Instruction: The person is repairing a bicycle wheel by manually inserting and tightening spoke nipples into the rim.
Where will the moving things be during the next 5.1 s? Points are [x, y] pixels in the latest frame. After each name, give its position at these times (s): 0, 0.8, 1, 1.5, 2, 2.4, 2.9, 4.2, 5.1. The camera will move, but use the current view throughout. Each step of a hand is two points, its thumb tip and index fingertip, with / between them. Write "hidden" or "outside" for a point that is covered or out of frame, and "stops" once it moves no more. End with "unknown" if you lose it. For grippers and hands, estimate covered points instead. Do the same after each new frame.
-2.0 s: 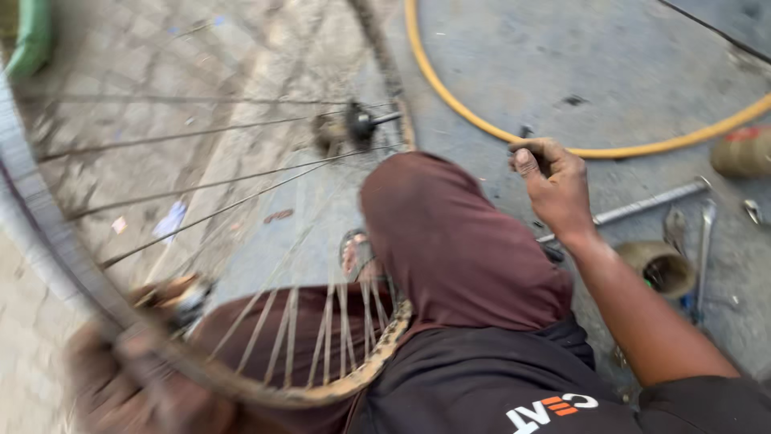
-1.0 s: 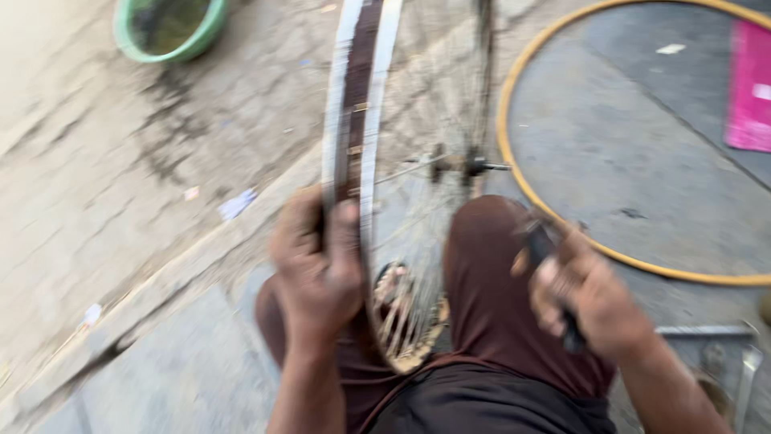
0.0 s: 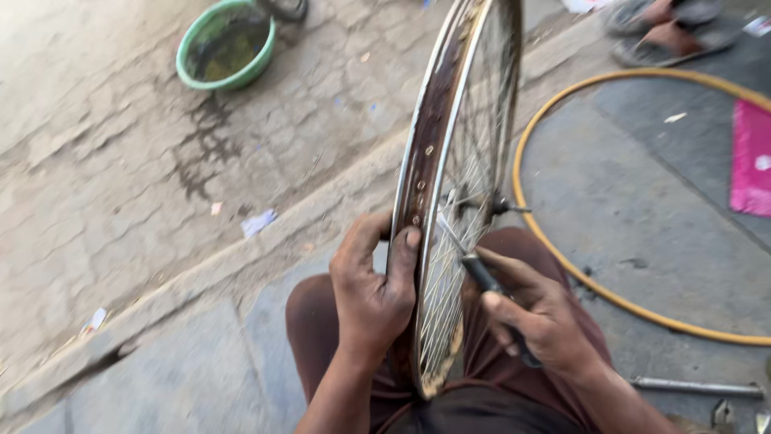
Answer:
rusty spoked bicycle wheel: [455, 193] [407, 230] [408, 227] [412, 206] [429, 204] [430, 205] [433, 202] [431, 205] [438, 203]
left hand: [416, 234]/[410, 221] [359, 270]/[418, 239] [366, 274]/[415, 253] [388, 274]/[416, 251] [401, 274]/[428, 251] [416, 265]/[427, 226] [423, 249]/[422, 210] [405, 241]/[445, 220] [422, 213]/[448, 227]
right hand: [491, 308]/[483, 257] [562, 275]/[568, 263] [485, 262]/[482, 243] [427, 274]/[433, 229] [437, 276]/[442, 231] [436, 266]/[436, 226] [433, 257]/[432, 223] [427, 257]/[439, 243] [430, 257]/[438, 240]

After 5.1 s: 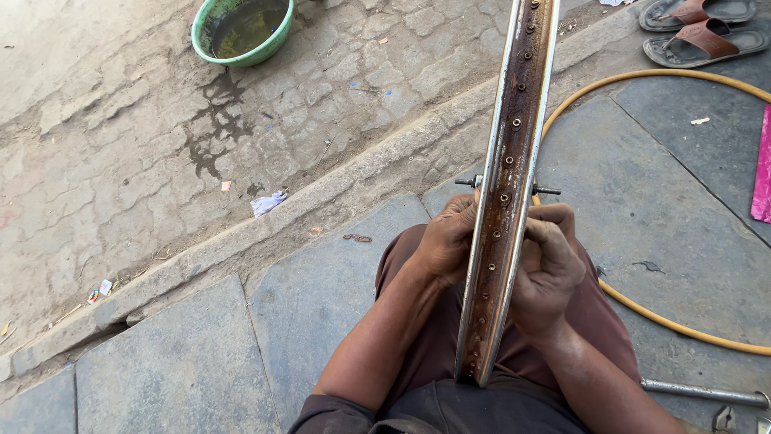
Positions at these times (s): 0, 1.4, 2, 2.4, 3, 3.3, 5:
rusty spoked bicycle wheel: [506, 186] [483, 182] [479, 183] [471, 185] [467, 194] [464, 225] hidden
round metal spoke key: hidden [452, 224] [474, 230] hidden hidden hidden hidden
left hand: [484, 196]/[509, 212] [429, 246]/[421, 207] [448, 240]/[434, 209] [457, 240]/[441, 209] [462, 246]/[444, 215] [468, 243]/[440, 211] [444, 277]/[424, 253]
right hand: [498, 241]/[506, 224] [451, 241]/[452, 209] [460, 231]/[464, 208] [460, 230]/[479, 211] [490, 237]/[493, 215] [457, 241]/[464, 219] unknown

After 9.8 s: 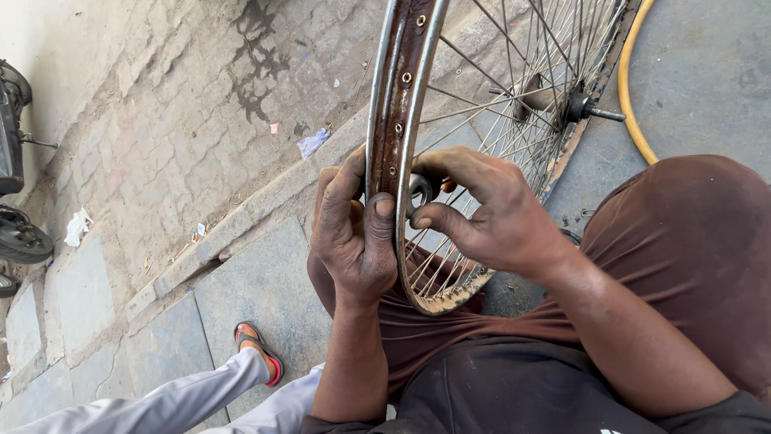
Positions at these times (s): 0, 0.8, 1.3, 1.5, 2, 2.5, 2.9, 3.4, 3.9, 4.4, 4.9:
rusty spoked bicycle wheel: [488, 108] [486, 107] [490, 110] [492, 113] [494, 116] [489, 110] [485, 99] [482, 88] [477, 65] [467, 66] [477, 66]
round metal spoke key: [417, 192] [418, 195] [426, 202] [430, 195] [425, 202] [420, 204] [436, 191] [441, 193] [427, 193] [413, 187] [432, 202]
left hand: [386, 194]/[362, 153] [387, 197]/[365, 155] [394, 195]/[371, 156] [394, 198]/[375, 160] [394, 194]/[378, 156] [386, 198]/[369, 150] [401, 192]/[386, 146] [403, 184]/[387, 141] [402, 190]/[381, 152] [393, 186]/[374, 150] [408, 189]/[394, 151]
right hand: [411, 225]/[412, 170] [409, 218]/[419, 172] [435, 217]/[418, 179] [434, 200]/[419, 189] [423, 188]/[413, 197] [419, 218]/[417, 185] [412, 200]/[430, 176] [442, 205]/[423, 171] [411, 187]/[430, 178] [420, 175]/[406, 190] [411, 197]/[429, 191]

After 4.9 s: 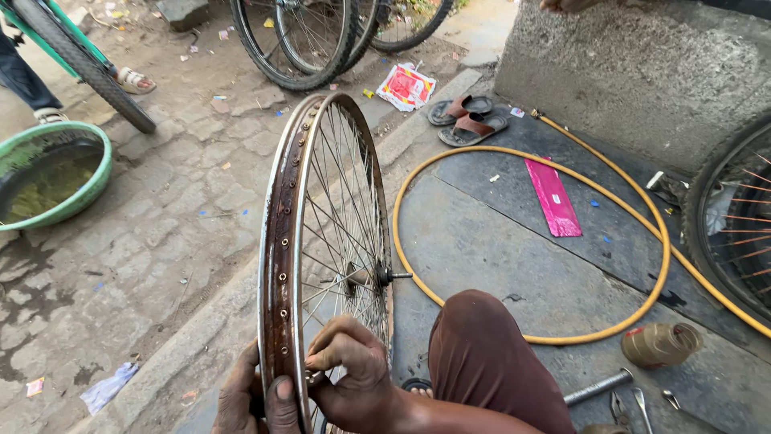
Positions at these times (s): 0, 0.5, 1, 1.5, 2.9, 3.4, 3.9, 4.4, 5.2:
rusty spoked bicycle wheel: [328, 268] [319, 270] [328, 277] [321, 288] [352, 290] [361, 286] [361, 290] [356, 292] [366, 294]
round metal spoke key: [314, 376] [308, 382] hidden hidden [305, 355] [314, 366] [318, 361] [321, 374] [319, 383]
left hand: [286, 373]/[266, 343] [285, 383]/[265, 345] [291, 363]/[270, 331] [278, 361]/[283, 325] [268, 361]/[253, 338] [278, 373]/[269, 344] [278, 367]/[269, 342] [273, 371]/[263, 341] [286, 366]/[271, 334]
right hand: [295, 377]/[310, 366] [317, 382]/[292, 375] [309, 372]/[304, 337] [297, 365]/[327, 349] [310, 361]/[312, 330] [307, 383]/[319, 352] [324, 374]/[337, 352] [332, 383]/[329, 358] [313, 402]/[311, 368]

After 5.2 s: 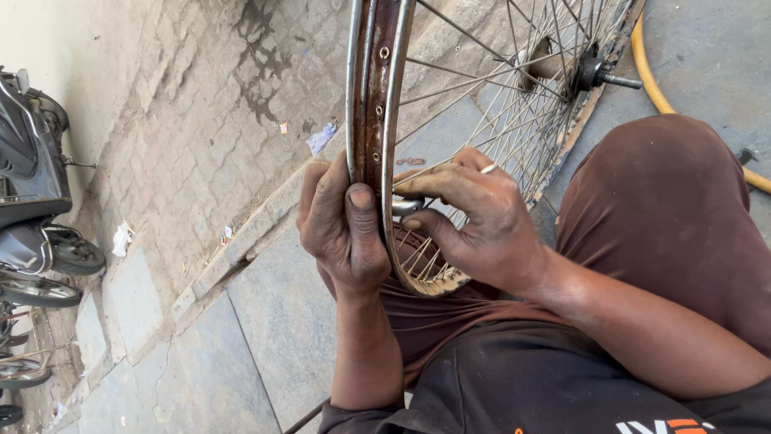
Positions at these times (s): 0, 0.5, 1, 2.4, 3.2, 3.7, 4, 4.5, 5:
rusty spoked bicycle wheel: [482, 96] [456, 24] [466, 70] [410, 100] [422, 91] [422, 92] [415, 92] [430, 67] [444, 64]
round metal spoke key: [406, 205] hidden hidden [386, 208] [397, 204] [403, 206] [417, 216] hidden hidden
left hand: [360, 184]/[350, 143] [378, 186]/[413, 143] [429, 219]/[449, 181] [356, 221]/[369, 191] [367, 236]/[360, 195] [365, 235]/[366, 196] [381, 224]/[388, 200] [409, 207]/[396, 174] [417, 210]/[403, 174]
right hand: [399, 223]/[397, 188] [453, 186]/[440, 163] [470, 201]/[470, 172] [400, 218]/[379, 189] [400, 232]/[395, 206] [410, 228]/[399, 193] [423, 217]/[405, 193] [464, 204]/[459, 189] [483, 194]/[476, 169]

